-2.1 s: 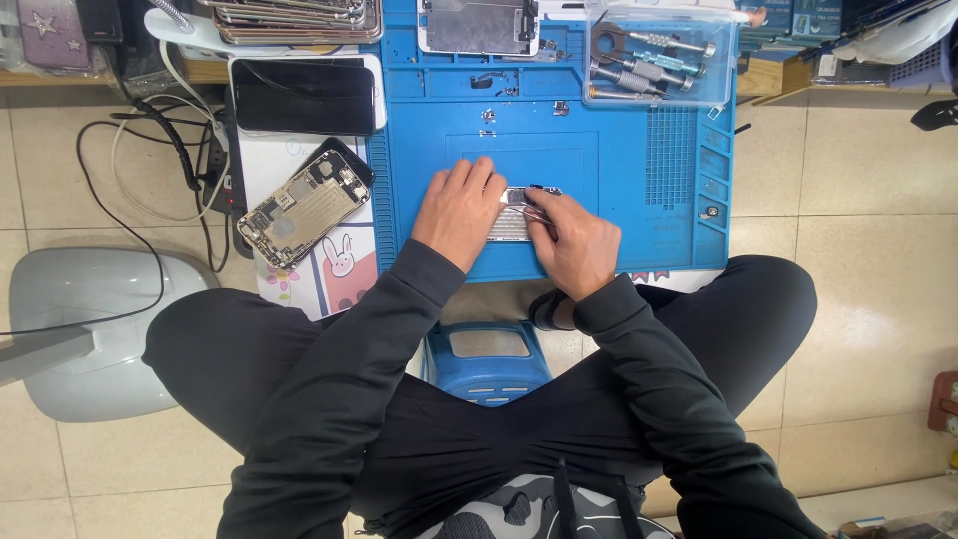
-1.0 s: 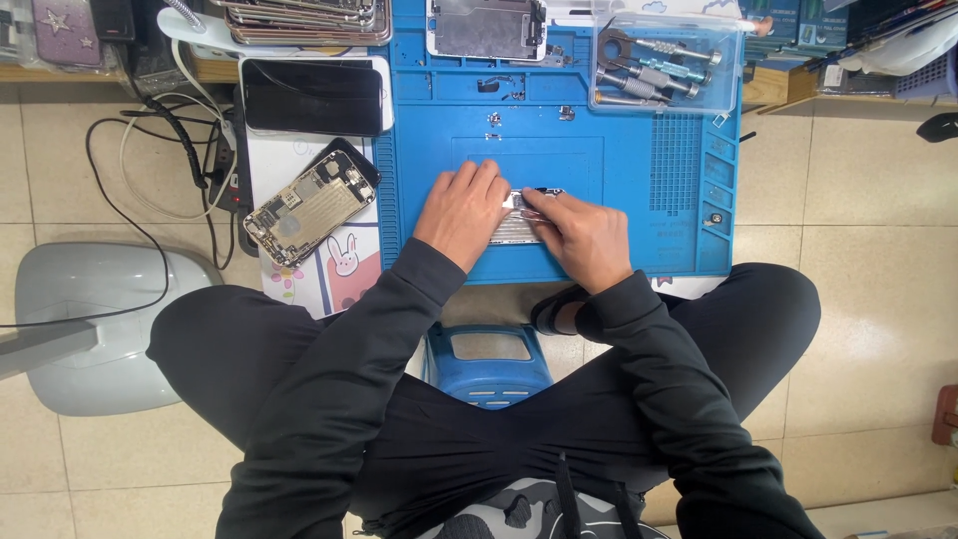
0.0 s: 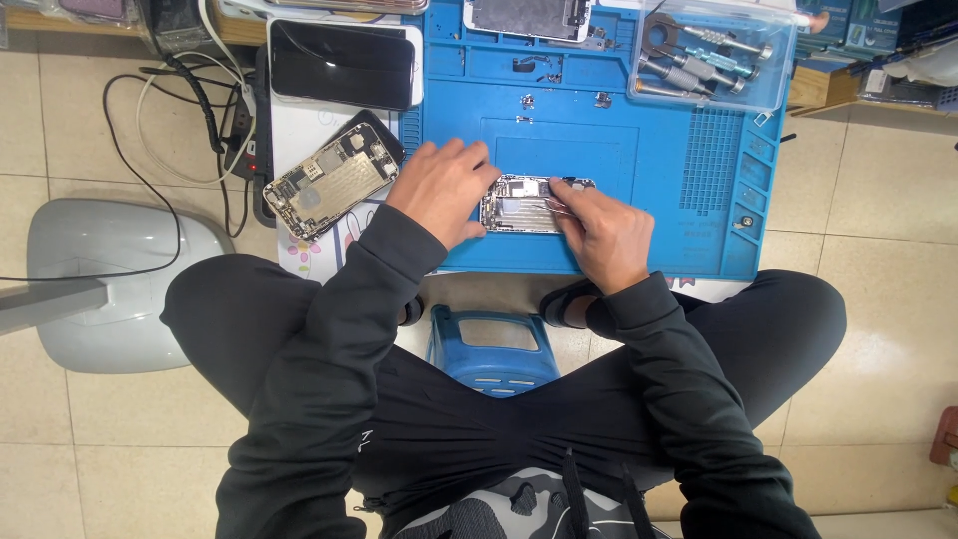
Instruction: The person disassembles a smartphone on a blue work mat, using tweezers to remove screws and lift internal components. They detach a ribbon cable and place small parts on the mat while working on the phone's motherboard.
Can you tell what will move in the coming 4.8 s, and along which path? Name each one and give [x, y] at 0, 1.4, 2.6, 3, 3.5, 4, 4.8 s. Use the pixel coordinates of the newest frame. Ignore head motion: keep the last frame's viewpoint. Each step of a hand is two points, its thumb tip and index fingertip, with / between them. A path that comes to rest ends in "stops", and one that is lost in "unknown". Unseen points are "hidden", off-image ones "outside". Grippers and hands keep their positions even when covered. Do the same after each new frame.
L-shaped phone motherboard: [530, 189] [544, 202] [538, 207] [552, 203] [555, 200] stops
metal tweezers: [558, 208] [584, 221] [590, 228] [602, 227] [604, 226] stops
left hand: [478, 230]/[486, 186] [513, 175]/[515, 171] [540, 172]/[540, 167] [554, 189]/[546, 164] [549, 177]/[547, 162] [547, 174]/[548, 163] [554, 178]/[556, 164]
right hand: [556, 202]/[553, 187] [563, 208]/[556, 205] [558, 219]/[552, 219] [569, 214]/[565, 214] [574, 211]/[568, 210] stops

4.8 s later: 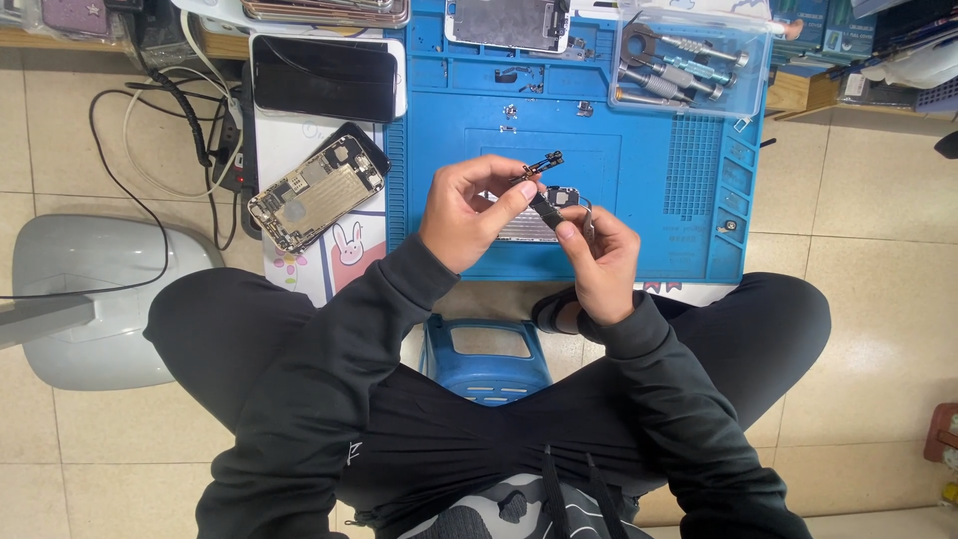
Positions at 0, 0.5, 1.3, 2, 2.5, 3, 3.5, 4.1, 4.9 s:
L-shaped phone motherboard: [543, 208] [543, 206] [544, 207] [579, 176] [656, 186] [647, 170] [634, 168] [628, 171] [613, 177]
metal tweezers: [590, 226] [605, 231] [597, 232] [628, 215] [653, 241] [628, 229] stops
tiny flex cable piece: hidden hidden hidden [485, 130] [511, 159] [522, 174] [530, 182] stops
left hand: [536, 187]/[538, 172] [529, 174]/[532, 156] [524, 177]/[512, 172] [495, 142]/[489, 135] [512, 168]/[510, 159] [520, 182]/[520, 177] [525, 190]/[525, 184] stops
right hand: [560, 220]/[556, 216] [568, 220]/[570, 219] [562, 219]/[566, 226] [599, 197]/[595, 197] [642, 220]/[641, 215] [619, 208]/[619, 204] [618, 223]/[612, 209] [621, 229]/[612, 210] [620, 233]/[609, 214]

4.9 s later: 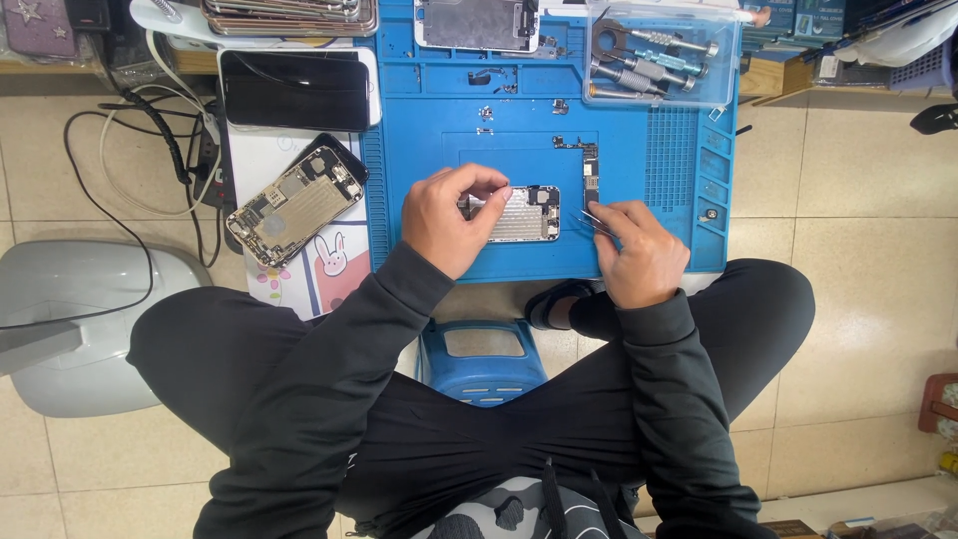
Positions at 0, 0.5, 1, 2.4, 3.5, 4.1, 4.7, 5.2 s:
metal tweezers: [603, 226] [601, 220] [595, 229] [535, 131] [662, 180] [646, 189] stops
tiny flex cable piece: [510, 184] [511, 185] [524, 200] [505, 135] [517, 145] stops
left hand: [503, 192]/[504, 187] [504, 193]/[504, 187] [517, 202]/[522, 181] [471, 157]/[477, 142] [454, 250]/[451, 189] [453, 245]/[456, 187] [453, 240]/[455, 199] [454, 239]/[455, 200]
right hand: [603, 229]/[590, 210] [604, 221]/[591, 207] [568, 216]/[562, 210] [533, 137]/[532, 138] [645, 174]/[651, 175] [642, 188]/[651, 182] stops

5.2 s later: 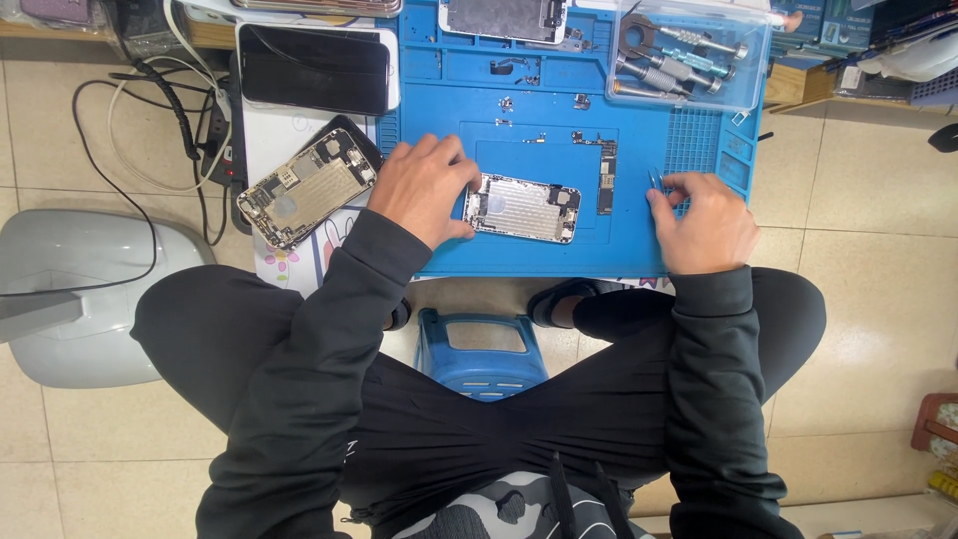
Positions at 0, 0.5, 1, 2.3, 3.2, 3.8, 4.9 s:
metal tweezers: [665, 190] [667, 181] [536, 197] [535, 202] [546, 193] [546, 195] [608, 129]
left hand: [466, 231]/[470, 191] [470, 237]/[474, 171] [470, 235]/[473, 170] [472, 232]/[472, 172] [486, 176]/[494, 175] [487, 174]/[493, 172] [483, 194]/[487, 171]
right hand: [660, 191]/[669, 183] [663, 191]/[668, 186] [535, 193]/[523, 186] [513, 194]/[502, 190] [533, 188]/[525, 179] [531, 189]/[524, 180] [600, 110]/[591, 106]

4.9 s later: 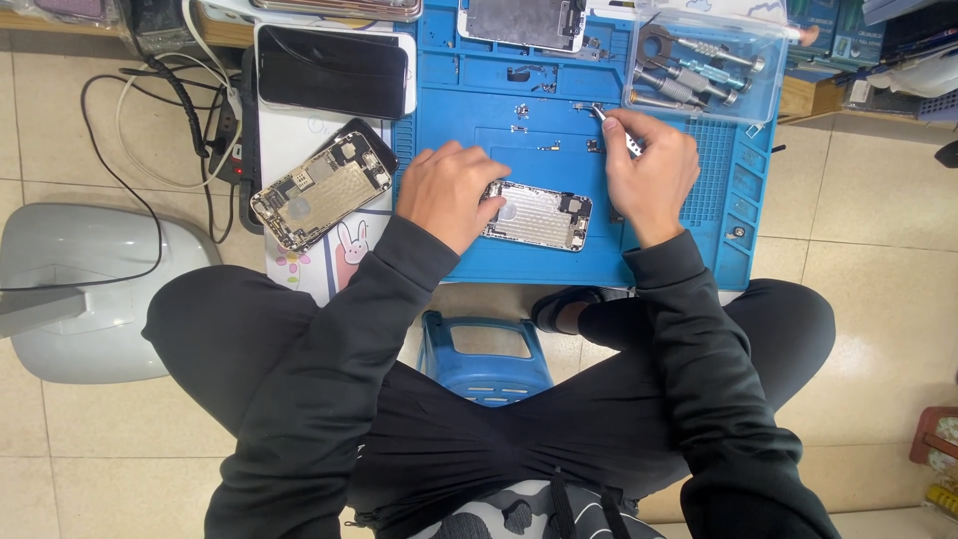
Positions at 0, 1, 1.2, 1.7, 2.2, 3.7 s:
metal tweezers: [624, 138] [622, 135] [623, 135] [620, 137] [650, 139] [674, 213]
left hand: [497, 200]/[502, 177] [498, 204]/[503, 179] [498, 204]/[503, 179] [499, 204]/[503, 179] [499, 207]/[503, 182] [499, 203]/[494, 199]
right hand: [617, 119]/[608, 115] [612, 116]/[606, 115] [612, 116]/[607, 114] [608, 120]/[603, 116] [638, 130]/[636, 119] [781, 186]/[772, 186]

